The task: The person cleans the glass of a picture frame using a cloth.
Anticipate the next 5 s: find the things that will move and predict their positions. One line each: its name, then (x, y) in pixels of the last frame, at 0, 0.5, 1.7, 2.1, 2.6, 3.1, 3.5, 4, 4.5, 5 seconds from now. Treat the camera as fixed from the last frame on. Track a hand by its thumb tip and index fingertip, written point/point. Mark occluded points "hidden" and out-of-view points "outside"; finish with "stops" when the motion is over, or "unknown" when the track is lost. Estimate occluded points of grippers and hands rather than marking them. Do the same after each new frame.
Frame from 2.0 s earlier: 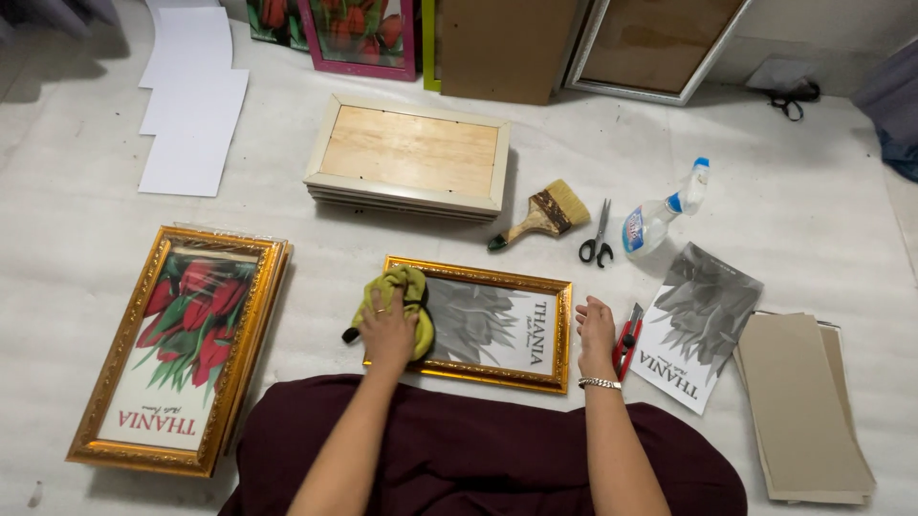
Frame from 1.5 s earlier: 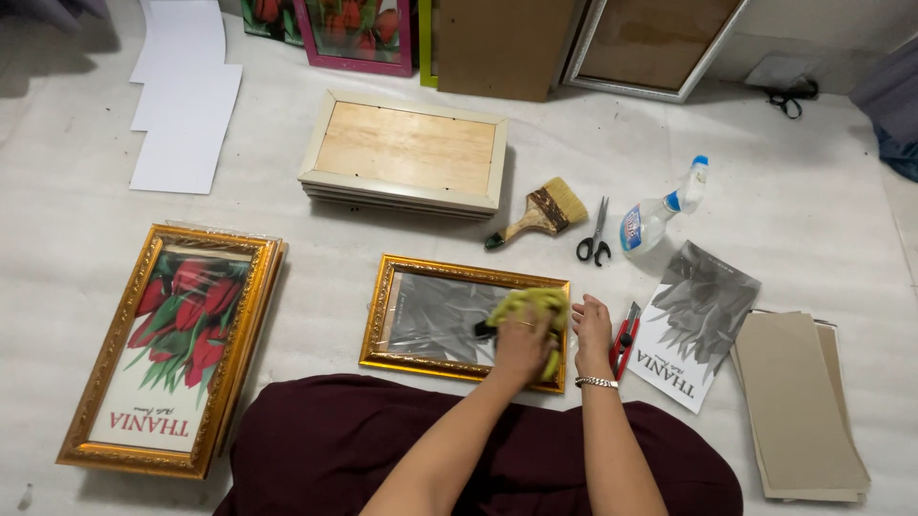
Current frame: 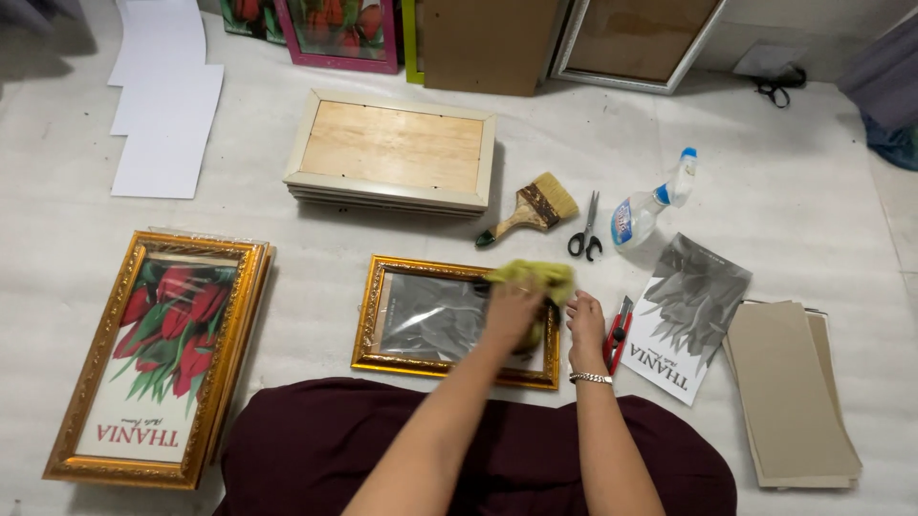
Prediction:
yellow-green cleaning cloth: (531, 291) (387, 276) (405, 315) (525, 332) (379, 323) (490, 335) (485, 411) (488, 343) (516, 272) (526, 360)
left hand: (539, 304)/(545, 291) (403, 275)/(379, 255) (435, 327)/(420, 304) (540, 359)/(546, 337) (383, 353)/(379, 318) (491, 361)/(502, 335) (491, 402)/(501, 362) (538, 389)/(520, 335) (517, 296)/(526, 251) (524, 388)/(538, 376)

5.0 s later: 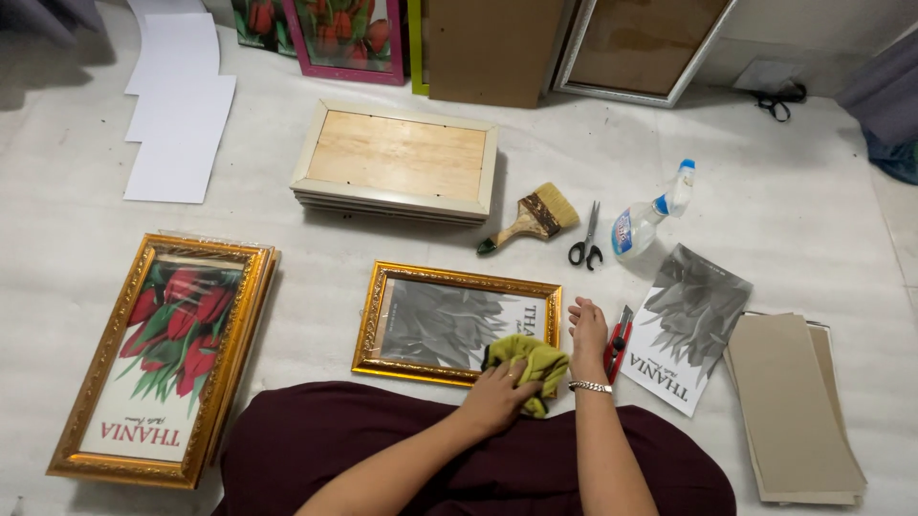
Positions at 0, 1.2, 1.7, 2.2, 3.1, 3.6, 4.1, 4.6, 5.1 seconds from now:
yellow-green cleaning cloth: (526, 368) (451, 325) (434, 300) (391, 309) (374, 324) (412, 292) (448, 300) (498, 338) (502, 300)
left hand: (525, 397)/(539, 384) (463, 348)/(460, 327) (445, 334)/(446, 307) (400, 325)/(403, 304) (387, 341)/(386, 315) (446, 326)/(445, 293) (466, 332)/(471, 306) (506, 378)/(515, 352) (526, 320)/(526, 297)
right hand: (589, 301)/(577, 298) (580, 301)/(567, 299) (576, 301)/(564, 299) (576, 302)/(562, 301) (565, 306)/(558, 304) stops

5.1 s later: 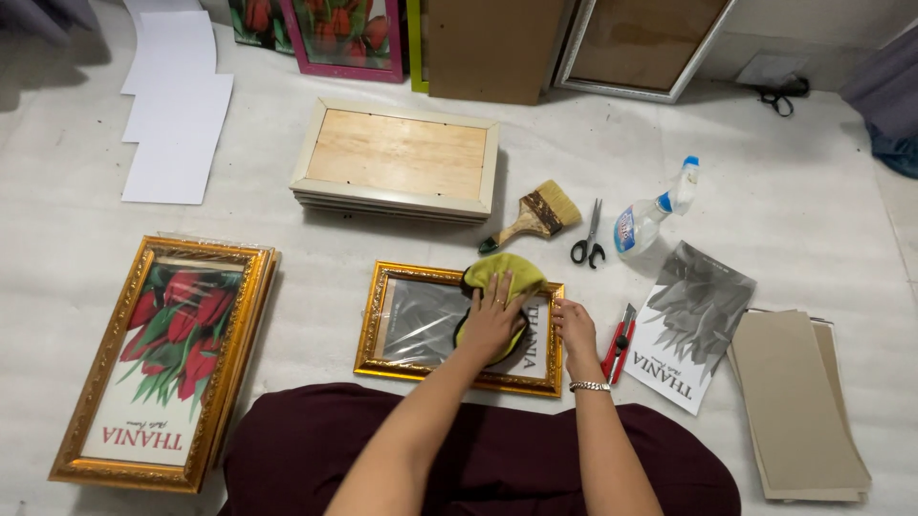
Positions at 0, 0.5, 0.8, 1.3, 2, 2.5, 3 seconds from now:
yellow-green cleaning cloth: (499, 298) (513, 356) (510, 312) (525, 338) (491, 301) (406, 308) (529, 345)
left hand: (523, 319)/(523, 295) (528, 394)/(533, 368) (534, 332)/(532, 311) (551, 369)/(552, 349) (512, 319)/(514, 299) (438, 310)/(427, 294) (530, 341)/(531, 326)
right hand: (562, 305)/(556, 300) (584, 304)/(578, 295) (585, 304)/(580, 295) (591, 303)/(587, 295) (589, 306)/(584, 298) (583, 308)/(580, 301) (534, 311)/(550, 292)

